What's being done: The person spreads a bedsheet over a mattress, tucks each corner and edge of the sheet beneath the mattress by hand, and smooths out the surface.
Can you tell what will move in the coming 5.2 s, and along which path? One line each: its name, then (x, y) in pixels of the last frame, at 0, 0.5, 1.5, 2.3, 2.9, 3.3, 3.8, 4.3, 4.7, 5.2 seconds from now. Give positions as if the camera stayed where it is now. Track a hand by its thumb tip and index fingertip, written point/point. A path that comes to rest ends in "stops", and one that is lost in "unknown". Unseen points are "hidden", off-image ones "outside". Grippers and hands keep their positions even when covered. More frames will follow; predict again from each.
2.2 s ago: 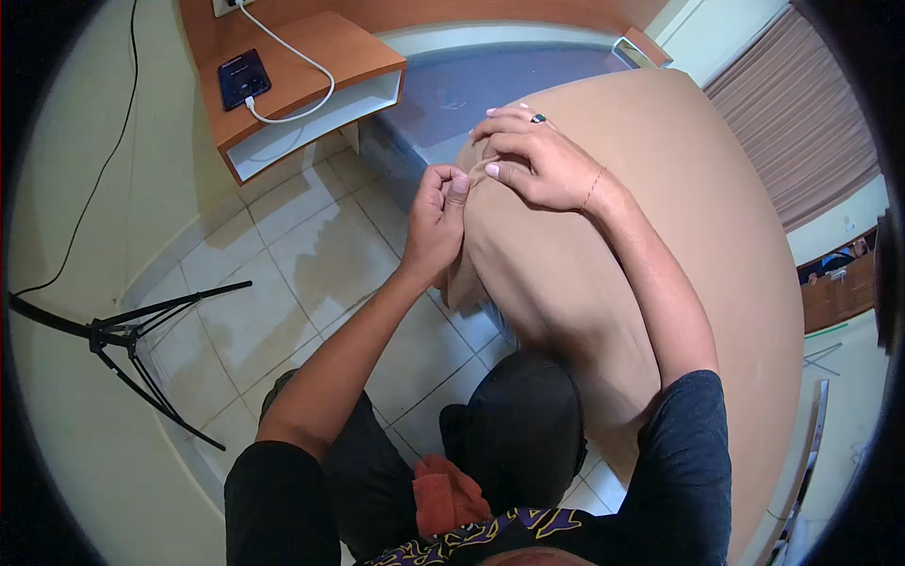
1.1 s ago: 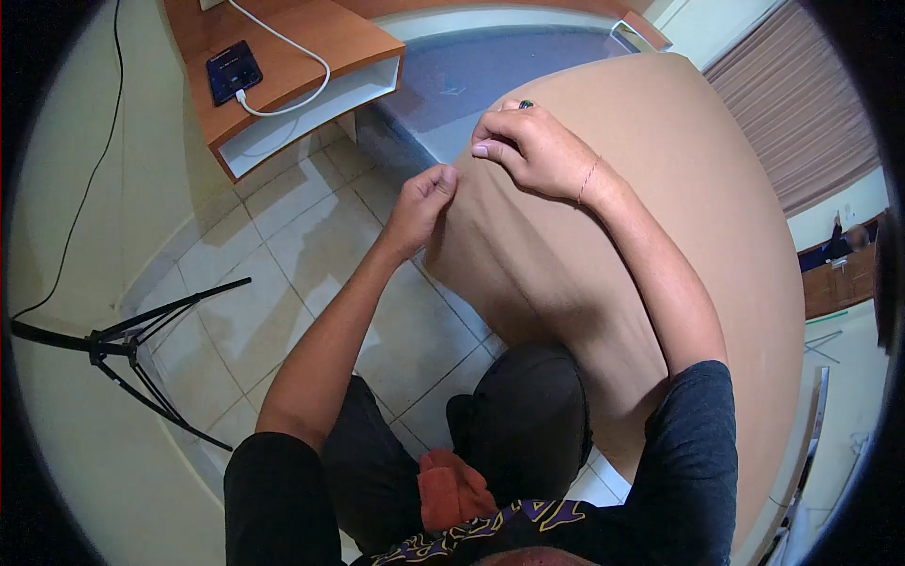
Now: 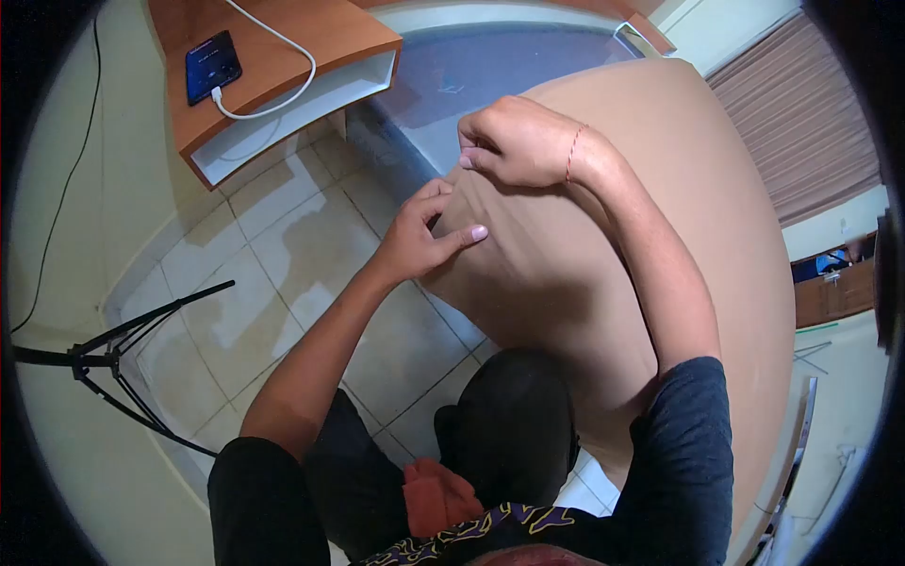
tan bedsheet: (672, 226) (668, 214) (671, 231) (672, 237) (681, 254) (679, 247) (668, 252) (660, 247) (662, 267) (667, 272)
left hand: (477, 224)/(474, 201) (429, 181)/(465, 204) (454, 207)/(457, 196) (437, 201)/(448, 200) (444, 212)/(441, 214) (452, 198)/(451, 201) (439, 209)/(442, 205) (443, 234)/(453, 218) (457, 214)/(451, 203) (450, 202)/(454, 204)
right hand: (473, 157)/(481, 153) (470, 157)/(485, 154) (466, 158)/(481, 152) (464, 156)/(478, 150) (466, 156)/(477, 149) (465, 150)/(457, 133) (451, 205)/(459, 195) (435, 204)/(442, 201) (431, 249)/(434, 225) (431, 280)/(475, 224)

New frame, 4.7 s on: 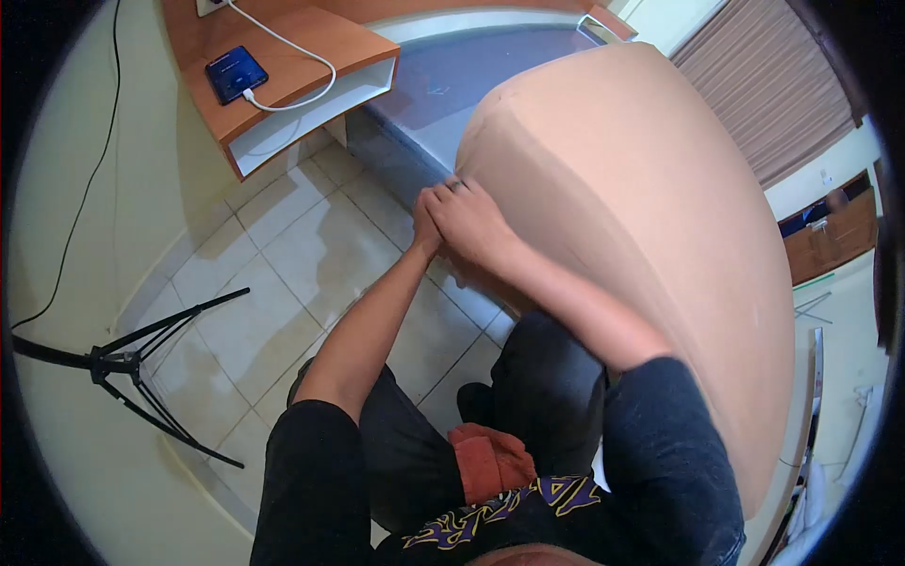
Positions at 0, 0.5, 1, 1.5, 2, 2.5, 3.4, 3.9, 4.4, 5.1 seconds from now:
tan bedsheet: (643, 212) (649, 217) (650, 216) (642, 219) (645, 216) (640, 212) (656, 219) (659, 212) (649, 207) (636, 163)
left hand: (459, 194)/(452, 186) (452, 184)/(455, 187) (442, 146)/(478, 148) (444, 157)/(466, 183) (439, 136)/(487, 150) (441, 150)/(477, 175) (447, 152)/(493, 199) (437, 172)/(498, 195) (434, 162)/(491, 174) (505, 208)/(526, 220)
right hand: (443, 220)/(442, 200) (444, 252)/(477, 199) (453, 256)/(483, 199) (438, 239)/(470, 201) (450, 268)/(484, 217) (439, 271)/(469, 222) (432, 316)/(439, 288) (441, 314)/(448, 292) (525, 193)/(523, 164) (549, 182)/(560, 132)

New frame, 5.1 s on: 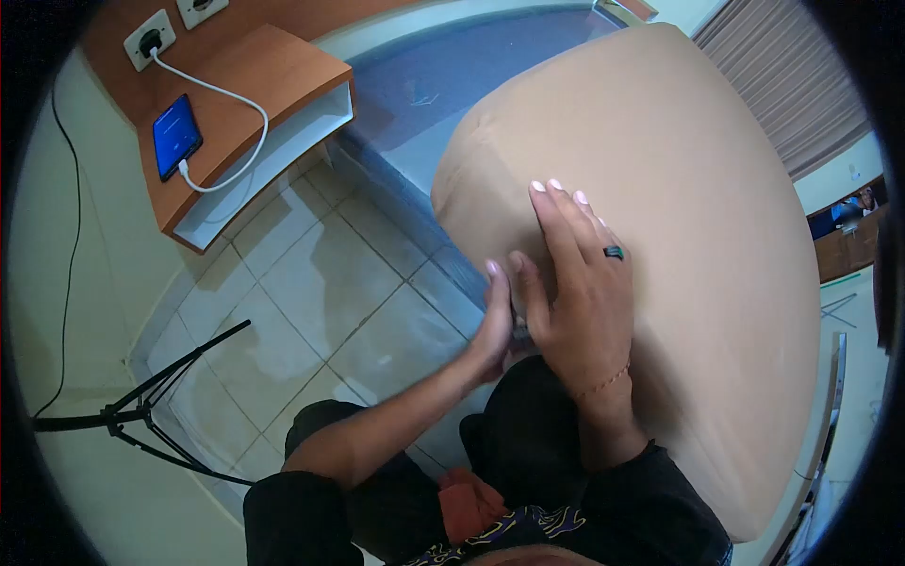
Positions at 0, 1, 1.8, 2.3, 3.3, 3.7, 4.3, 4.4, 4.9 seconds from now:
tan bedsheet: (658, 212) (761, 262) (795, 320) (794, 349) (797, 395) (797, 416) (799, 416) (798, 410) (799, 400)
left hand: (490, 262)/(522, 265) (680, 514)/(668, 507) (740, 489)/(714, 495) (755, 510)/(733, 515) (757, 526)/(741, 528) (755, 534)/(744, 535) (760, 526)/(752, 528) (757, 529)/(753, 530) (750, 537)/(750, 539)
right hand: (530, 260)/(546, 190) (732, 455)/(737, 443) (775, 482)/(779, 464) (776, 486)/(783, 464) (773, 518)/(771, 510) (765, 529)/(768, 515) (785, 482)/(797, 462) (793, 463)/(796, 454) (793, 462)/(790, 465)

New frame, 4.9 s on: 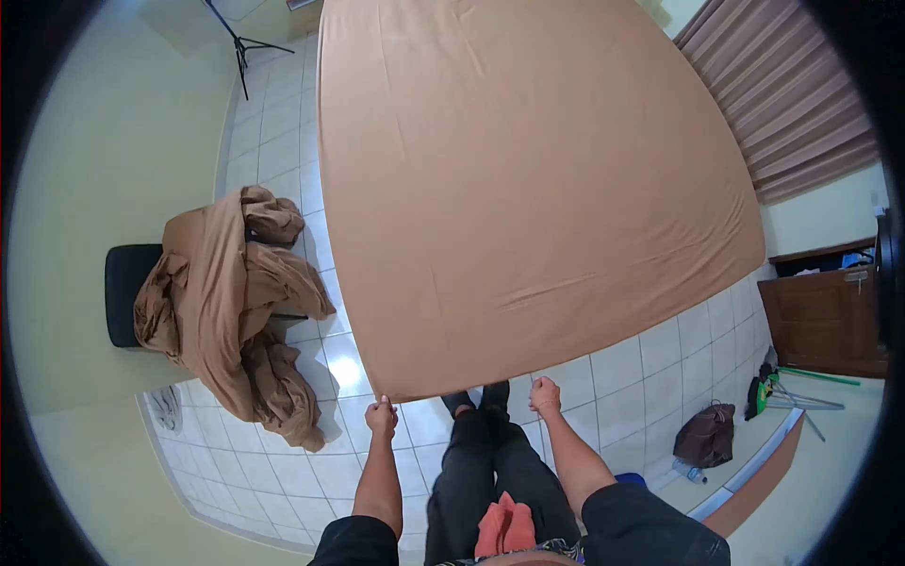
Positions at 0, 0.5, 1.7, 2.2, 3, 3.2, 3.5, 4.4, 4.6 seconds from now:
tan bedsheet: (509, 177) (510, 177) (569, 161) (566, 176) (611, 170) (610, 177) (600, 161) (645, 160) (645, 163)
left hand: (386, 397)/(387, 406) (473, 387)/(477, 395) (583, 351)/(584, 357) (601, 352)/(601, 358) (647, 325)/(652, 331) (659, 321)/(661, 328) (660, 324)/(664, 332) (707, 306)/(705, 313) (708, 294)/(710, 301)
right hand: (536, 378)/(534, 387) (568, 359)/(564, 370) (633, 337)/(630, 346) (656, 325)/(654, 333) (694, 305)/(690, 314) (692, 309)/(691, 317) (699, 303)/(696, 310) (732, 281)/(729, 291) (732, 281)/(731, 290)

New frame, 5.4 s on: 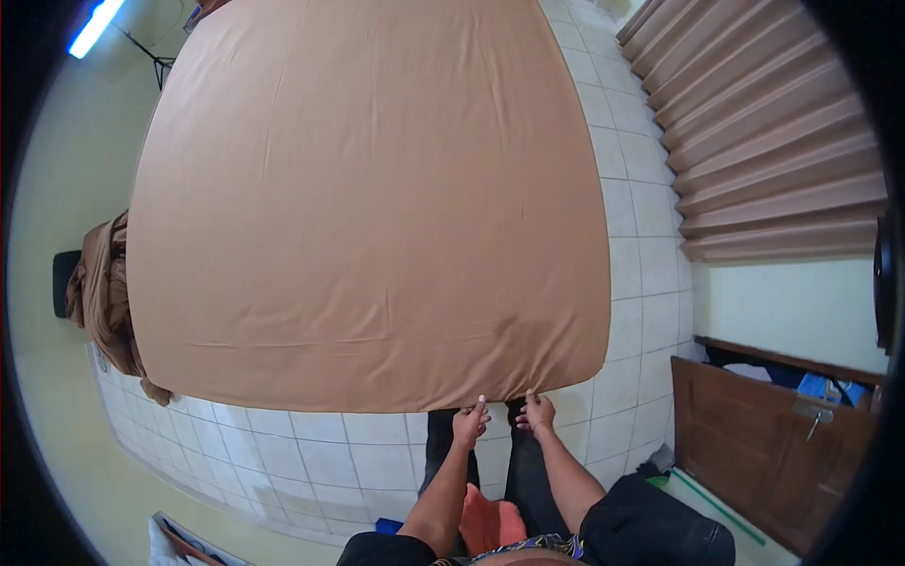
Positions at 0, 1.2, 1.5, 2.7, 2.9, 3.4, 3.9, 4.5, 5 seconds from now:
tan bedsheet: (375, 198) (417, 198) (421, 196) (402, 216) (395, 222) (390, 215) (468, 268) (510, 271) (518, 265)
mattress: (375, 212) (375, 212) (375, 212) (375, 212) (375, 212) (375, 212) (467, 278) (490, 271) (516, 275)
left hand: (482, 396)/(483, 409) (521, 390)/(528, 401) (527, 393)/(534, 404) (536, 393)/(539, 402) (541, 415)/(544, 422) (487, 417)/(492, 413) (497, 373)/(513, 356) (521, 359)/(510, 343) (517, 353)/(526, 341)
right hand: (529, 388)/(524, 400) (590, 391)/(584, 398) (593, 367)/(591, 376) (586, 370)/(588, 379) (587, 376)/(590, 379) (588, 363)/(601, 357) (608, 335)/(594, 331) (577, 298)/(579, 283) (577, 280)/(562, 283)

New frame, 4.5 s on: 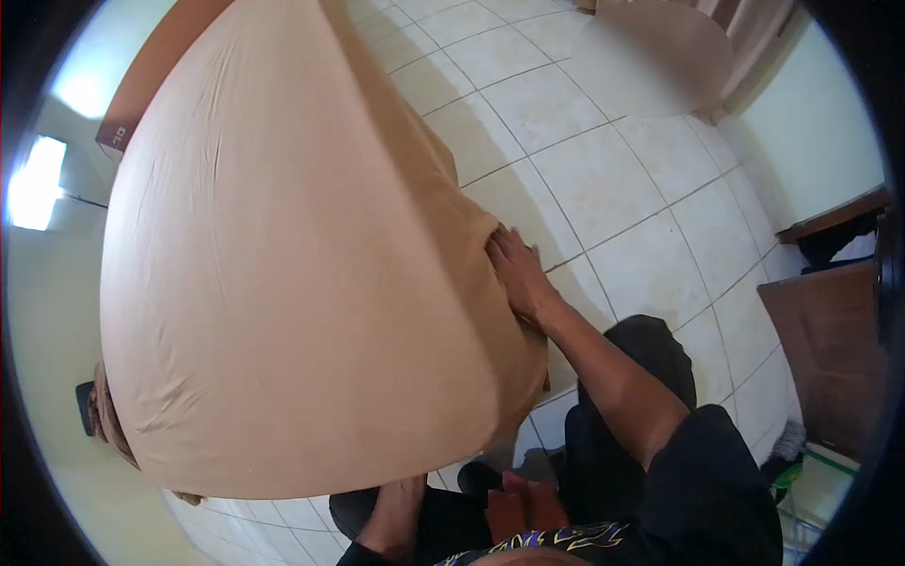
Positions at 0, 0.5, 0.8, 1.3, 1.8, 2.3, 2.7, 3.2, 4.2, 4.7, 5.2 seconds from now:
tan bedsheet: (290, 269) (279, 253) (303, 251) (294, 249) (269, 244) (272, 247) (261, 257) (243, 267) (183, 196) (234, 264) (256, 215)
mattress: (290, 283) (261, 265) (258, 262) (231, 257) (219, 252) (243, 263) (263, 268) (277, 260) (259, 220) (269, 255) (245, 249)
left hand: (420, 415)/(407, 388) (375, 411)/(406, 382) (381, 410)/(408, 381) (342, 479)/(356, 425) (344, 497)/(354, 431) (383, 436)/(407, 399) (415, 390)/(435, 365) (438, 404)/(455, 389) (394, 408)/(365, 380) (374, 455)/(270, 465) (343, 417)/(267, 353)
right hand: (474, 260)/(480, 229) (482, 226)/(482, 247) (479, 289)/(484, 286) (446, 344)/(438, 312) (421, 340)/(421, 309) (470, 347)/(467, 318) (476, 346)/(470, 318) (522, 323)/(529, 288) (428, 357)/(469, 245) (510, 234)/(482, 243) (467, 261)/(441, 265)

